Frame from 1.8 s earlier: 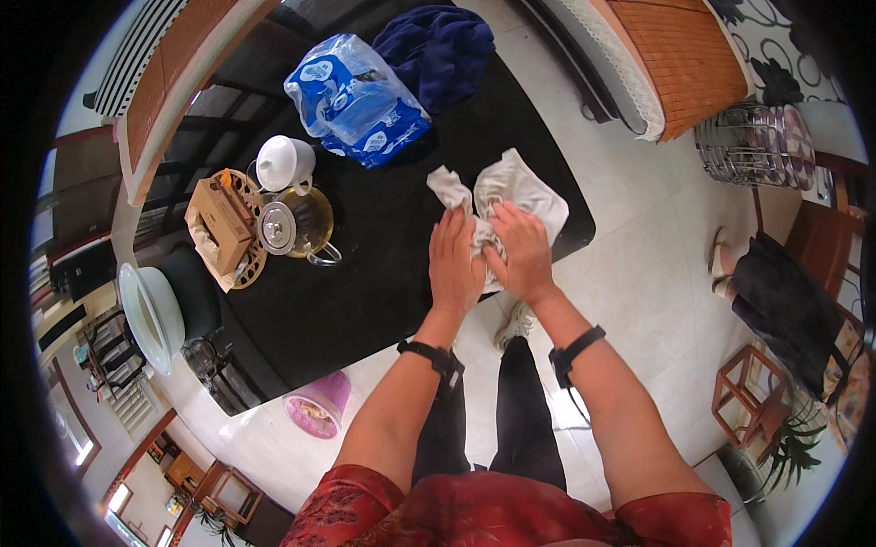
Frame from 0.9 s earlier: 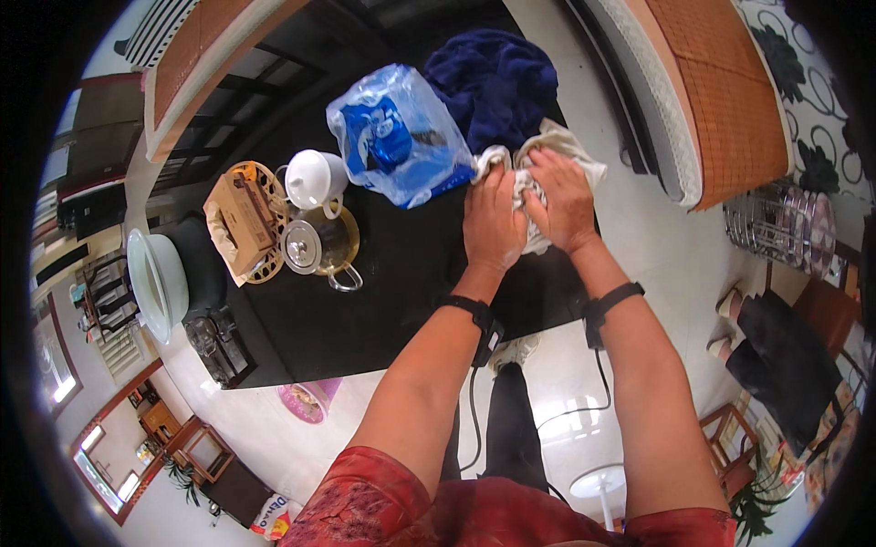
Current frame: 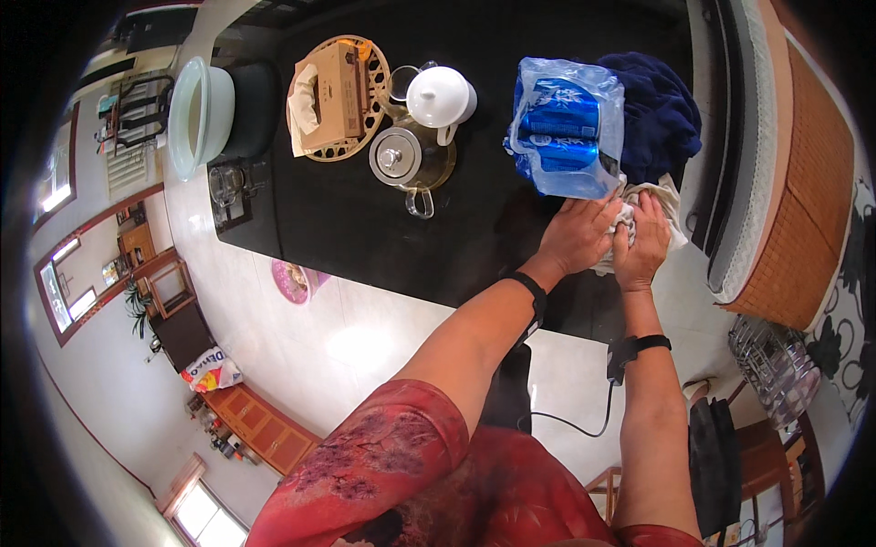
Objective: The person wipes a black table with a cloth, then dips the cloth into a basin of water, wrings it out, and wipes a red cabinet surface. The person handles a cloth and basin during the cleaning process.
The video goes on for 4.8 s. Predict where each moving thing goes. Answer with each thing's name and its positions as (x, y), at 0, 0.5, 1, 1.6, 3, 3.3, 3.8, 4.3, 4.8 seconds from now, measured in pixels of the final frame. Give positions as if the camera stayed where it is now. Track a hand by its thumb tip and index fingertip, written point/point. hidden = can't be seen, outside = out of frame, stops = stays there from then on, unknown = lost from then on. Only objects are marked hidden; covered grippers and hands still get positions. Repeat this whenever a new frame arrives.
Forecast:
off-white cleaning cloth: (630, 222) (634, 222) (635, 220) (498, 228) (354, 209) (328, 195) (306, 173) stops
left hand: (608, 235)/(618, 201) (616, 236)/(620, 205) (618, 227)/(624, 200) (485, 266)/(470, 239) (358, 238)/(334, 231) (332, 219)/(308, 212) (306, 194)/(287, 187) (310, 193)/(290, 186) (316, 193)/(294, 183)
right hand: (622, 224)/(634, 203) (623, 224)/(634, 203) (629, 218)/(641, 197) (485, 224)/(485, 187) (337, 223)/(331, 201) (315, 203)/(310, 185) (294, 176)/(290, 162) (295, 174)/(288, 162) (300, 172)/(290, 159)

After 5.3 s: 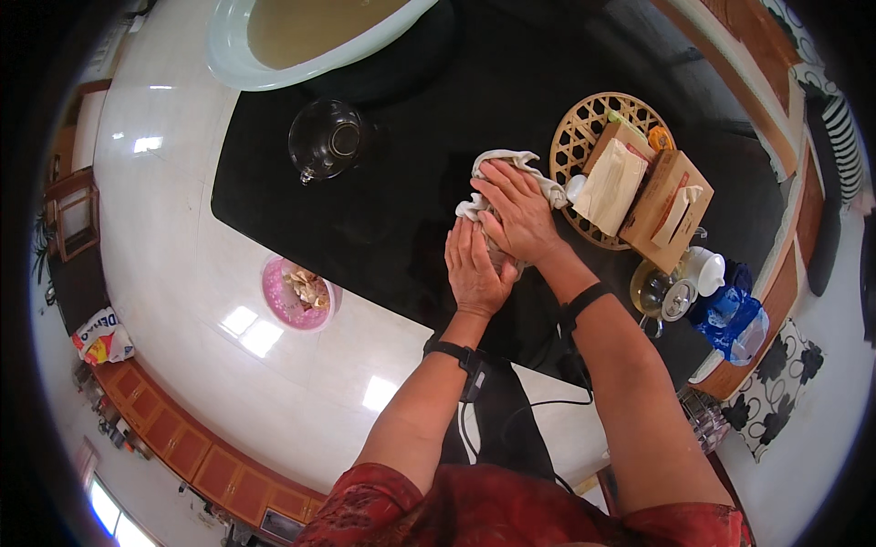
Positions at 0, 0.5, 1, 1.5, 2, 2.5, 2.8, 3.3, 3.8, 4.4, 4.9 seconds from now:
off-white cleaning cloth: (506, 205) (502, 211) (502, 145) (530, 71) (548, 29) (545, 42) (533, 62) (498, 138) (447, 223) (397, 236) (388, 254)
left hand: (509, 251)/(479, 221) (502, 256)/(474, 227) (470, 173)/(468, 133) (504, 83)/(500, 47) (531, 34)/outside (529, 46)/(522, 18) (515, 78)/(503, 48) (485, 179)/(469, 140) (430, 265)/(418, 230) (381, 277)/(373, 240) (374, 273)/(366, 240)
right hand: (485, 213)/(479, 183) (484, 215)/(478, 184) (482, 131)/(500, 106) (515, 50)/(541, 37) (537, 3)/outside (522, 18)/(519, 8) (504, 46)/(500, 39) (474, 139)/(468, 128) (419, 231)/(416, 214) (361, 219)/(353, 151) (323, 193)/(280, 151)

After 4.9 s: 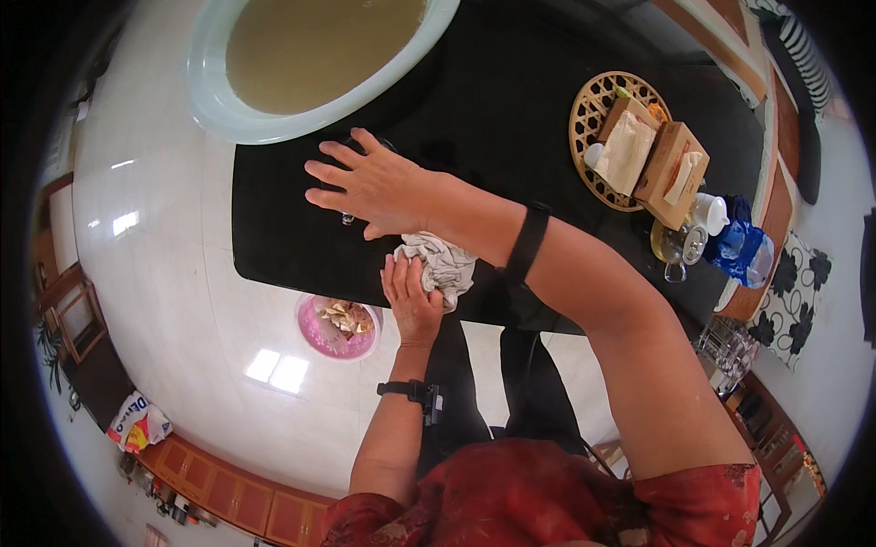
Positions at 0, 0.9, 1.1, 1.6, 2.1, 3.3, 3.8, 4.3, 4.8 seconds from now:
off-white cleaning cloth: (438, 265) (442, 247) (444, 245) (446, 243) (414, 165) (253, 173) (321, 227) (500, 279) (631, 370)
small clear glass pitcher: (367, 175) (471, 136) (520, 112) (535, 100) stops
left hand: (427, 287)/(415, 258) (425, 287)/(414, 258) (426, 287)/(415, 257) (431, 283)/(421, 255) (408, 200)/(388, 171) (252, 209)/(230, 194) (337, 267)/(320, 249) (499, 303)/(500, 288) (643, 361)/(651, 331)
right hand: (369, 226)/(315, 195) (471, 155)/(443, 105) (516, 129)/(498, 75) (474, 237)/(448, 200) (417, 180)/(410, 147) (245, 199)/(237, 173) (346, 254)/(328, 229) (511, 297)/(511, 279) (659, 355)/(665, 340)

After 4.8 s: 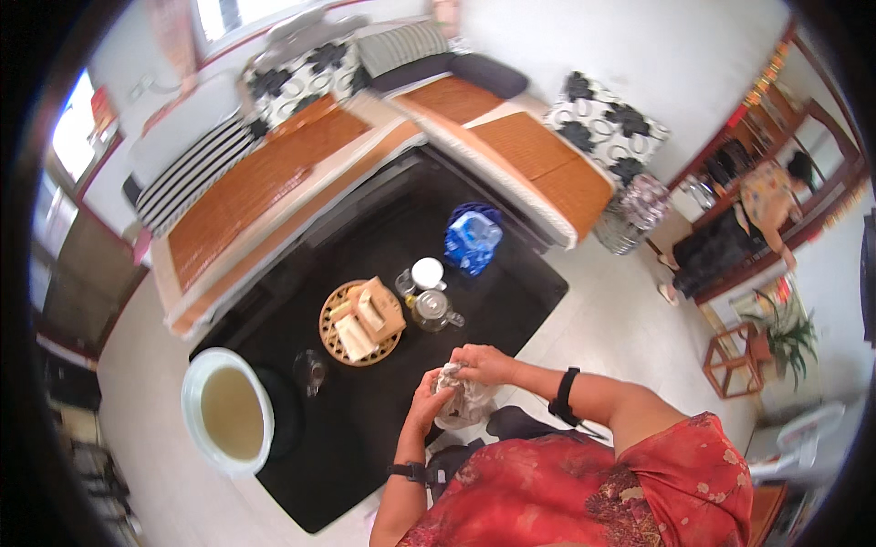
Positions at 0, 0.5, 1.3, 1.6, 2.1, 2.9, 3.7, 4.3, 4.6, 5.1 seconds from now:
off-white cleaning cloth: (463, 397) (513, 401) (608, 374) (585, 377) (574, 377) (572, 366) (634, 355) (652, 353) (653, 330) (587, 286)
left hand: (455, 388)/(451, 371) (508, 396)/(512, 377) (587, 369)/(590, 353) (578, 361)/(576, 341) (586, 348)/(576, 333) (591, 321)/(587, 306) (688, 291)/(678, 275) (636, 326)/(639, 281) (600, 297)/(597, 277) (647, 212)/(662, 184)
right hand: (460, 374)/(457, 364) (527, 380)/(521, 368) (635, 361)/(639, 347) (620, 348)/(625, 336) (601, 342)/(603, 322) unknown

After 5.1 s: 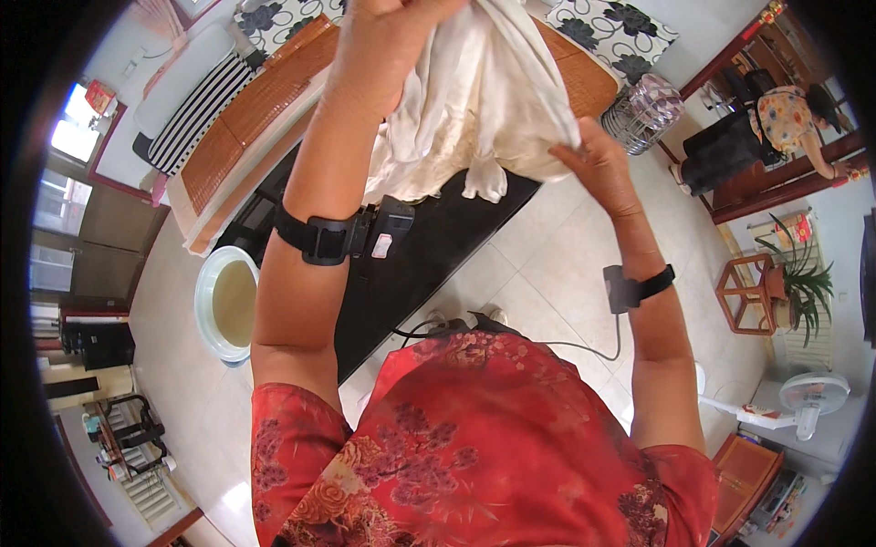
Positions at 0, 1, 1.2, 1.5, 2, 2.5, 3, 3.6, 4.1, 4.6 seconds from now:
off-white cleaning cloth: (472, 103) (539, 129) (565, 125) (581, 129) (582, 49) (508, 166) (470, 135) (460, 180) (492, 206) (482, 307)
left hand: (450, 3)/outside (377, 147)/(359, 125) (450, 159)/(446, 153) (505, 163)/(494, 151) (538, 141)/(520, 126) (456, 96)/(439, 93) (463, 81)/(453, 77) (438, 163)/(422, 150) (446, 210)/(435, 206) (489, 286)/(481, 278)
right hand: (558, 148)/(565, 130) (647, 27)/(624, 25) (641, 18)/(621, 16) (670, 39)/(655, 22) (652, 4)/outside (645, 80)/(646, 69) (535, 127)/(546, 91) (543, 86)/(536, 74) (567, 188)/(569, 182) (483, 292)/(476, 272)

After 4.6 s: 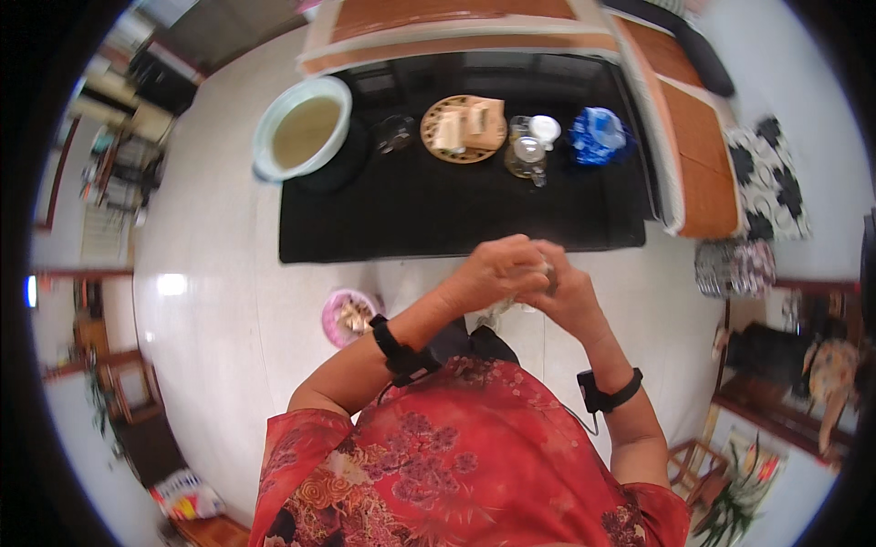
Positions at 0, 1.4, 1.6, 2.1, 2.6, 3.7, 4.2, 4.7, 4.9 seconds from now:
off-white cleaning cloth: (517, 294) (496, 336) (487, 331) (473, 345) (349, 335) (268, 112) (294, 138) stops
left hand: (539, 282)/(537, 270) (313, 448)/(313, 444) (302, 429)/(303, 424) (276, 410)/(275, 404) (237, 406)/(239, 403) (196, 335)/(195, 331) (187, 299)/(187, 296) (185, 231)/(187, 229) (189, 193)/(193, 187)
right hand: (528, 283)/(537, 263) (486, 342)/(498, 335) (498, 344)/(509, 337) (470, 365)/(483, 360) (311, 313)/(327, 311) (219, 60)/(218, 54) (275, 137)/(273, 113) (292, 254)/(299, 238) (290, 245)/(298, 229)

